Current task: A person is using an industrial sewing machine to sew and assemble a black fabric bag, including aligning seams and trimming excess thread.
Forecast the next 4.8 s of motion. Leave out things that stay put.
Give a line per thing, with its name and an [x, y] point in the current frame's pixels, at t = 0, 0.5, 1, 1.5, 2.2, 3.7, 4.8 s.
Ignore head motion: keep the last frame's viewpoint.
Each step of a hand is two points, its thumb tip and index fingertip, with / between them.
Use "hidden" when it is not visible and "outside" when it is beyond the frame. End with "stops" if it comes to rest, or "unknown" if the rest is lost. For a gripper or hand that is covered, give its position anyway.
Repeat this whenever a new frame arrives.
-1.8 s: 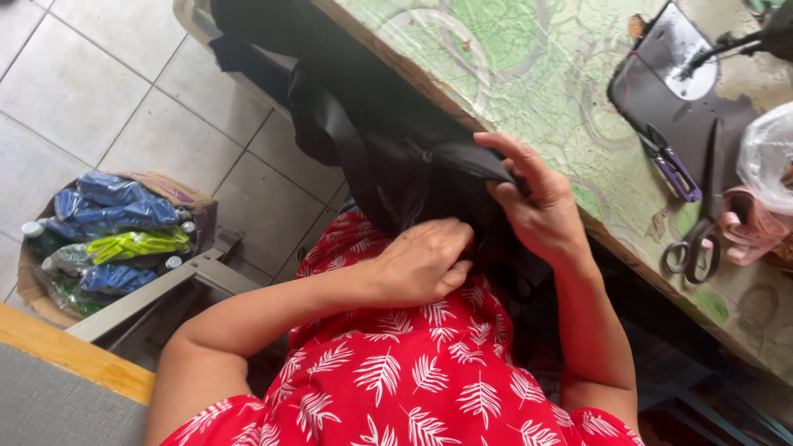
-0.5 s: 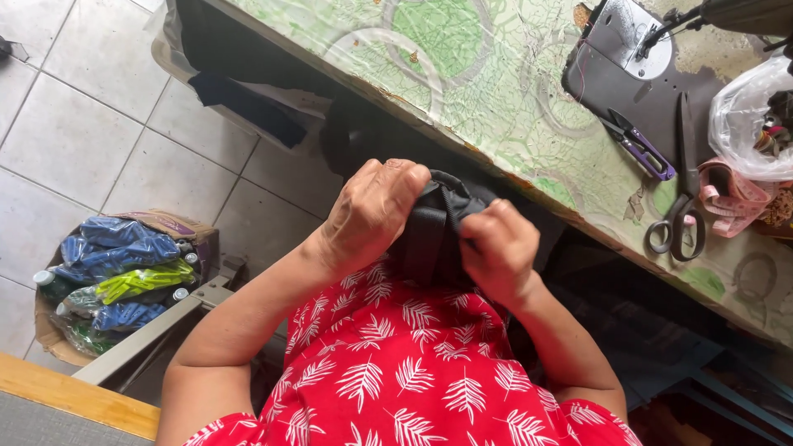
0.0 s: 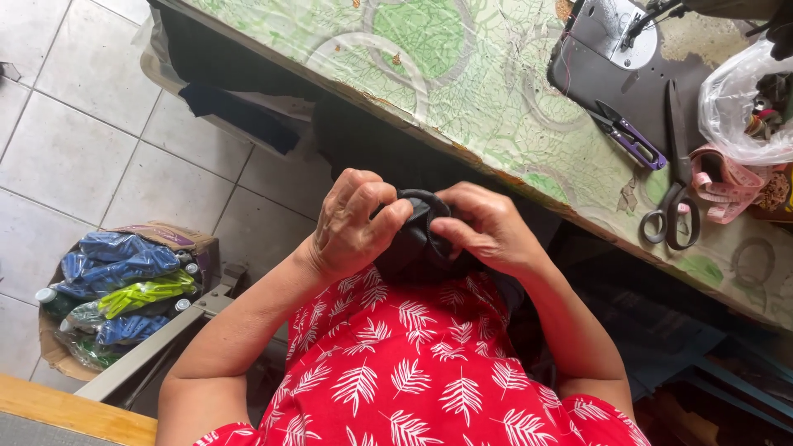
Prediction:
black fabric bag: [415, 242] [424, 234] [406, 226] [406, 229] [402, 224] [409, 238] [445, 21]
left hand: [406, 204]/[408, 208] [412, 211]/[406, 203] [400, 183]/[401, 186] [388, 186]/[385, 185] [411, 186]/[407, 180] [422, 203]/[412, 186] outside
right hand: [438, 222]/[432, 206] [448, 203]/[443, 201] [429, 229]/[441, 193] [432, 235]/[440, 217] [436, 216]/[442, 210] [426, 210]/[422, 210] outside

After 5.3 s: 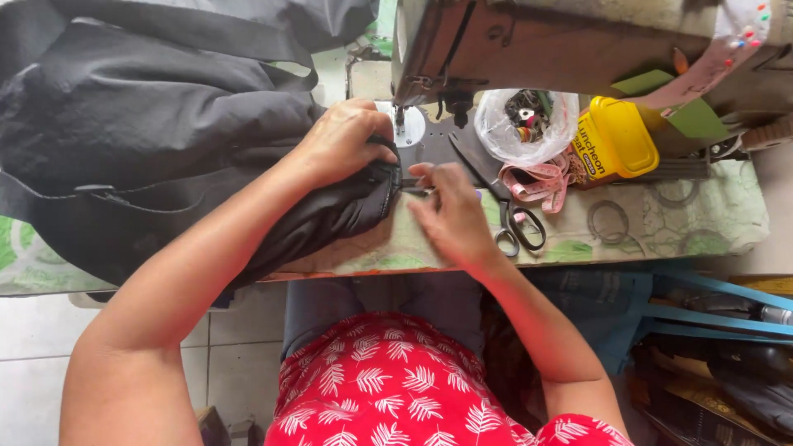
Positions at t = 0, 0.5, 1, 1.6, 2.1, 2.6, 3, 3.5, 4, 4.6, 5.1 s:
black fabric bag: [167, 130] [165, 136] [165, 137] [164, 148] [171, 142] [173, 136] [173, 135] [172, 135] [172, 135] [180, 126] [194, 116]
purple thread snips: [449, 192] [451, 157] [451, 157] [451, 157] [451, 157] [451, 157] hidden hidden hidden hidden hidden
left hand: [391, 159]/[386, 144] [393, 159]/[382, 145] [392, 204]/[384, 190] [376, 180]/[366, 176] [370, 174]/[372, 176] [371, 164]/[373, 170] [378, 164]/[374, 166] [379, 167]/[375, 166] [376, 166]/[372, 164] [386, 151]/[382, 148] [384, 128]/[383, 134]
right hand: [408, 207]/[411, 175] [389, 180]/[382, 171] [392, 175]/[391, 173] [398, 165]/[387, 162] [409, 180]/[381, 174] [395, 175]/[385, 163] [385, 128]/[370, 106] [433, 159]/[433, 148] [410, 134]/[412, 128] [427, 141]/[409, 138] [428, 153]/[405, 137]

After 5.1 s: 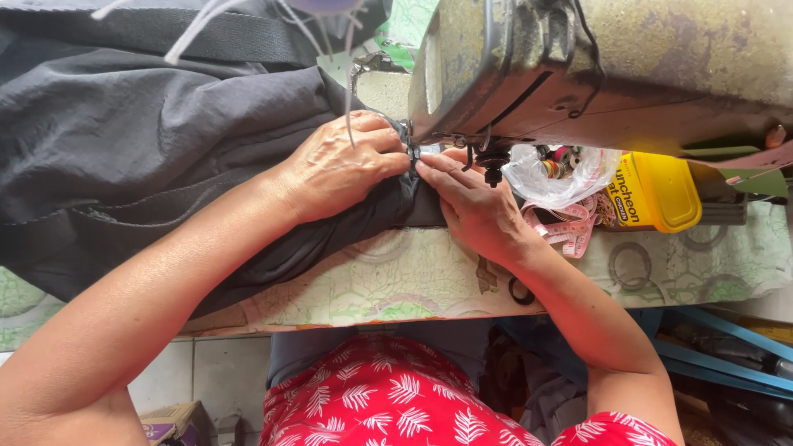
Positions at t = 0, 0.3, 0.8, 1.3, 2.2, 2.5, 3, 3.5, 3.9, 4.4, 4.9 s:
black fabric bag: [167, 146] [177, 143] [183, 140] [177, 142] [180, 137] [184, 136] [178, 137] [183, 137] [186, 135] [185, 134] [179, 136]
right hand: [446, 189]/[421, 172] [444, 191]/[418, 172] [447, 188]/[417, 174] [444, 179]/[415, 155] [449, 186]/[420, 155] [448, 186]/[420, 155] [446, 187]/[418, 163] [447, 187]/[419, 165] [453, 189]/[420, 160] stops

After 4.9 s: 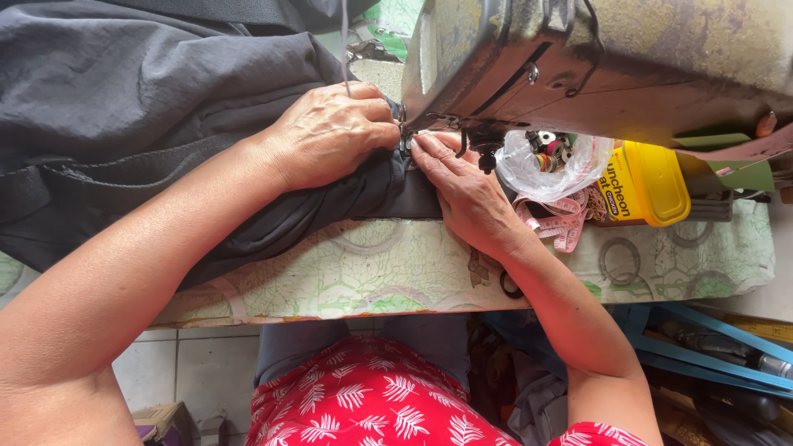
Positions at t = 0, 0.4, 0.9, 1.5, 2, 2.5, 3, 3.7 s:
left hand: [386, 142]/[376, 147] [388, 143]/[376, 146] [386, 141]/[378, 147] [384, 139]/[376, 144] [384, 137]/[377, 142] [380, 132]/[376, 140] stops
right hand: [441, 179]/[411, 145] [438, 178]/[411, 146] [438, 178]/[412, 147] [435, 175]/[411, 143] [433, 174]/[412, 141] [460, 184]/[445, 154] [687, 219]/[696, 201] [666, 226]/[664, 228]

